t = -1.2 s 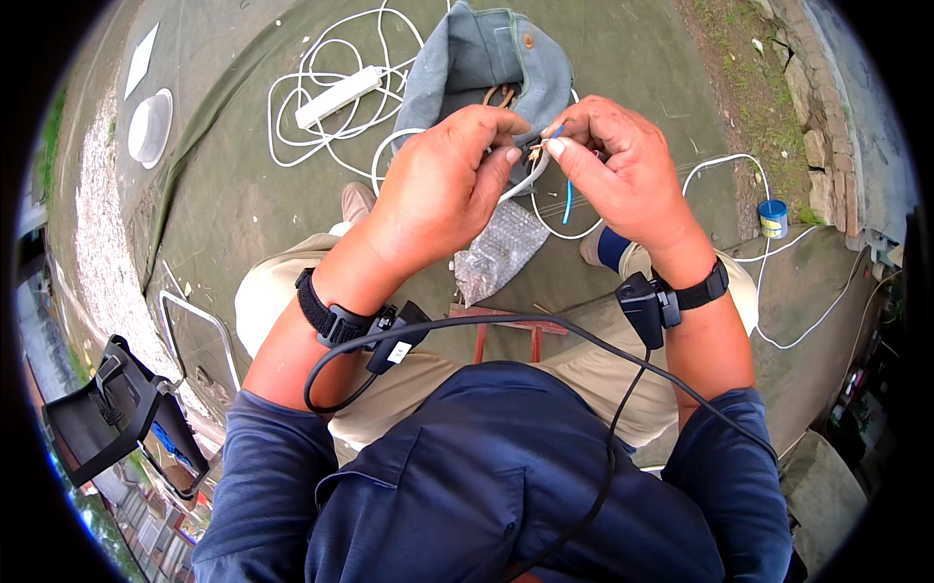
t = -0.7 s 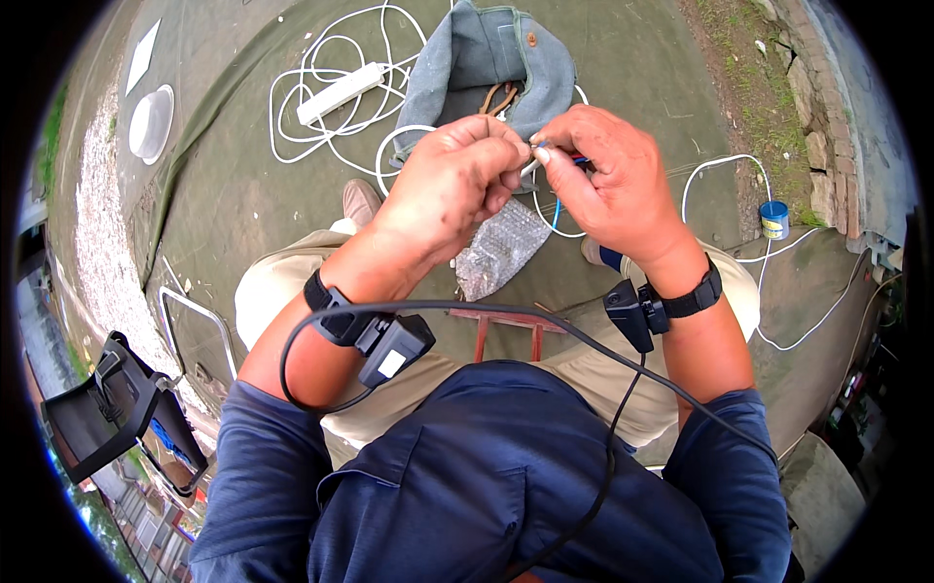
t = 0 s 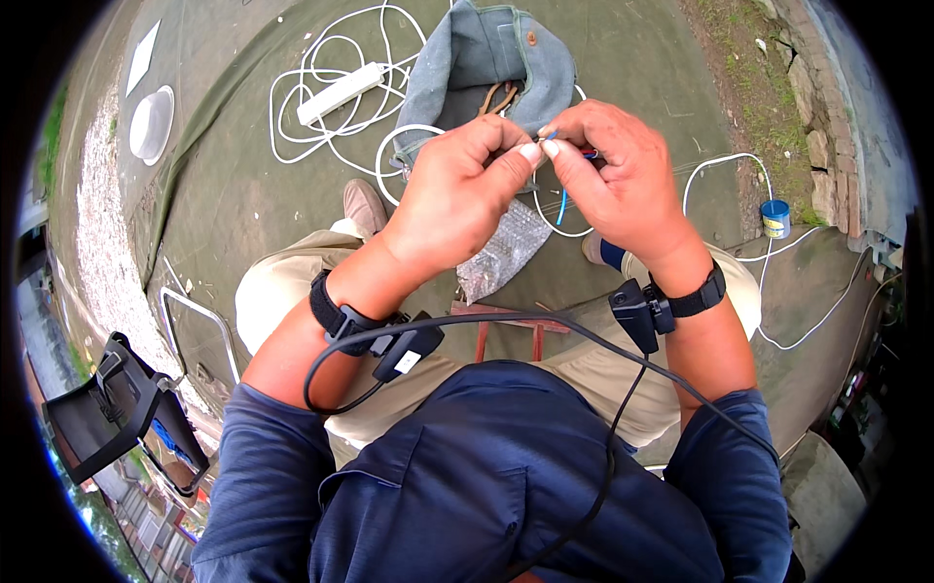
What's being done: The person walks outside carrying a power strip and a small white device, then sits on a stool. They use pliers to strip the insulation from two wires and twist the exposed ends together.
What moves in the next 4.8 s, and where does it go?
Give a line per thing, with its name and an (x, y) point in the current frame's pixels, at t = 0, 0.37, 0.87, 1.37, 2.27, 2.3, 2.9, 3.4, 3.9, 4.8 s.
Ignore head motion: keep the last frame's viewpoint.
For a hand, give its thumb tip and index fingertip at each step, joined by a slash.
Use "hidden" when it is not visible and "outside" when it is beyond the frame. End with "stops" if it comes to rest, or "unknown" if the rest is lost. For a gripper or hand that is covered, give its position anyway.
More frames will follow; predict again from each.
left hand: (536, 159)/(526, 157) (522, 158)/(521, 136) (526, 142)/(528, 156) (531, 153)/(532, 140) (538, 146)/(557, 164) (538, 148)/(556, 165) (530, 135)/(530, 147) (512, 119)/(514, 130) (520, 130)/(516, 138) (531, 147)/(535, 153)
right hand: (560, 147)/(564, 141) (566, 140)/(570, 139) (559, 150)/(559, 141) (552, 145)/(552, 151) (561, 141)/(550, 142) (561, 140)/(549, 143) (565, 141)/(549, 132) (548, 142)/(537, 138) (562, 142)/(559, 127) (568, 142)/(542, 129)

